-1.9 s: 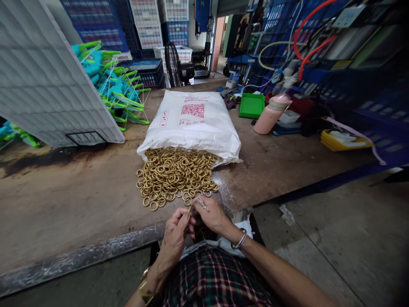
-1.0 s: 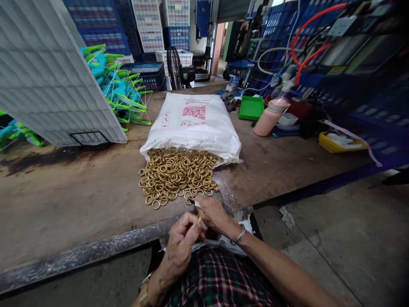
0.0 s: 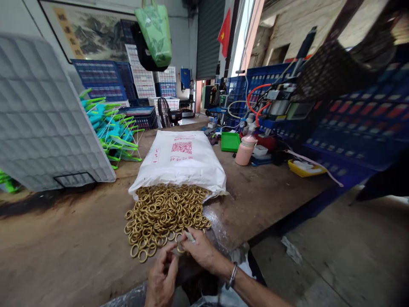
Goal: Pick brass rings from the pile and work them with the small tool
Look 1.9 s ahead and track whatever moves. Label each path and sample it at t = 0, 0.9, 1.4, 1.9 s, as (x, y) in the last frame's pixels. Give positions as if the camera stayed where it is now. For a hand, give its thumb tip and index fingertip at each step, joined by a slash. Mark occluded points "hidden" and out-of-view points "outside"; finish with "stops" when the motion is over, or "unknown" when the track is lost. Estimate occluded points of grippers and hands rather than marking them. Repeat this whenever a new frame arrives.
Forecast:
small trimming knife with white handle: (190, 236) (188, 241) (186, 243) (184, 256)
brass ring: (181, 247) (178, 254) stops
left hand: (179, 256)/(177, 245) (179, 259)/(180, 262) (175, 256)/(179, 268) (172, 254)/(176, 265)
right hand: (185, 245)/(182, 243) (179, 245)/(184, 257) (179, 248)/(184, 256) (184, 258)/(181, 265)

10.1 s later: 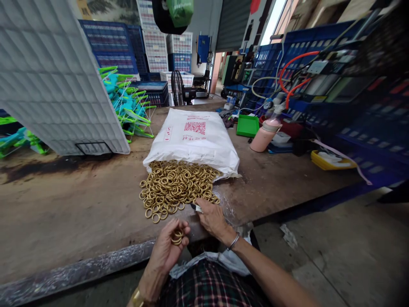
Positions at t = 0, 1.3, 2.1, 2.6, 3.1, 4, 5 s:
small trimming knife with white handle: (197, 208) (196, 209) (198, 210) (191, 218) (190, 220) (197, 199) (195, 206)
left hand: (181, 219)/(180, 225) (186, 215)/(187, 220) (183, 216)/(182, 223) (183, 217)/(182, 223) (182, 216)/(182, 224) (178, 219)/(182, 219) (182, 212)/(182, 218)
right hand: (201, 210)/(195, 206) (186, 211)/(188, 216) (188, 211)/(187, 216) (193, 220)/(187, 222) (194, 222)/(187, 223) (200, 201)/(197, 201) (185, 212)/(188, 217)

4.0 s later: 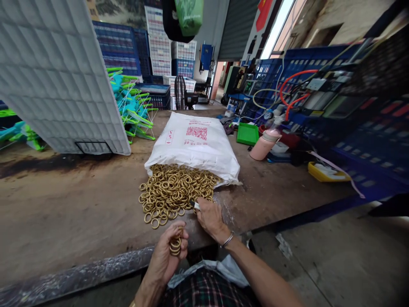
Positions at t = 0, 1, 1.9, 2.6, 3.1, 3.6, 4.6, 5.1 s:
small trimming knife with white handle: (197, 206) (196, 213) (195, 216) (187, 224) (194, 201) (203, 200) (192, 212) (193, 212)
brass ring: hidden hidden hidden hidden hidden (196, 210) (182, 217) (181, 218)
left hand: (179, 226)/(182, 225) (183, 219)/(183, 225) (183, 221)/(184, 229) (185, 224)/(184, 236) (178, 221)/(181, 224) (180, 220)/(179, 226) (182, 218)/(183, 225) (180, 219)/(180, 226)
right hand: (200, 208)/(198, 207) (186, 219)/(189, 224) (190, 216)/(188, 222) (193, 226)/(187, 222) (198, 204)/(194, 199) (196, 200)/(194, 204) (183, 214)/(187, 221) (184, 211)/(184, 218)

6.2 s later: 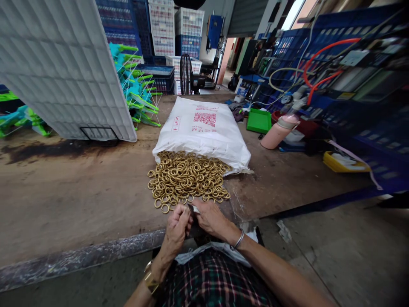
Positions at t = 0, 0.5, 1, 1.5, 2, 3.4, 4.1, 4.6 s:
small trimming knife with white handle: (194, 209) (199, 190) (204, 188) (209, 186) (207, 198) (200, 205) (199, 205) (222, 189)
handful of brass rings: hidden (183, 229) (183, 224) (191, 216) hidden hidden hidden hidden
brass ring: hidden hidden hidden (197, 198) (196, 203) (196, 202) (195, 202) (208, 219)
left hand: (191, 210)/(190, 220) (186, 208)/(188, 210) (187, 205)/(185, 209) (194, 197)/(194, 197) (194, 199)/(194, 204) (198, 202)/(196, 209) (197, 203)/(195, 213) (205, 215)/(202, 224)
right hand: (199, 212)/(194, 209) (200, 190)/(201, 189) (202, 187)/(202, 190) (201, 186)/(201, 194) (199, 197)/(198, 202) (202, 208)/(199, 209) (204, 207)/(199, 205) (223, 193)/(219, 191)

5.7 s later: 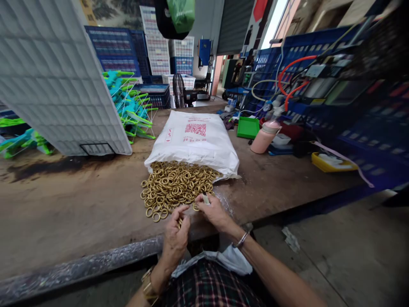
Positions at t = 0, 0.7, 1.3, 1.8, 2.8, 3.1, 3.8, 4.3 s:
small trimming knife with white handle: (206, 199) (199, 208) (201, 212) (192, 220) (190, 200) (191, 202) (193, 211) (195, 209)
handful of brass rings: (180, 224) hidden hidden hidden (175, 237) (177, 231) (172, 225) hidden
brass ring: (196, 206) (191, 218) (190, 217) (188, 218) hidden hidden hidden hidden
left hand: (191, 216)/(189, 208) (191, 217)/(192, 222) (190, 217)/(189, 224) (188, 216)/(187, 224) (181, 221)/(180, 218) (182, 213)/(180, 213) (183, 214)/(184, 216) (185, 215)/(185, 220)
right hand: (198, 202)/(196, 204) (191, 211)/(193, 216) (195, 210)/(195, 217) (199, 224)/(192, 223) (193, 201)/(189, 201) unknown

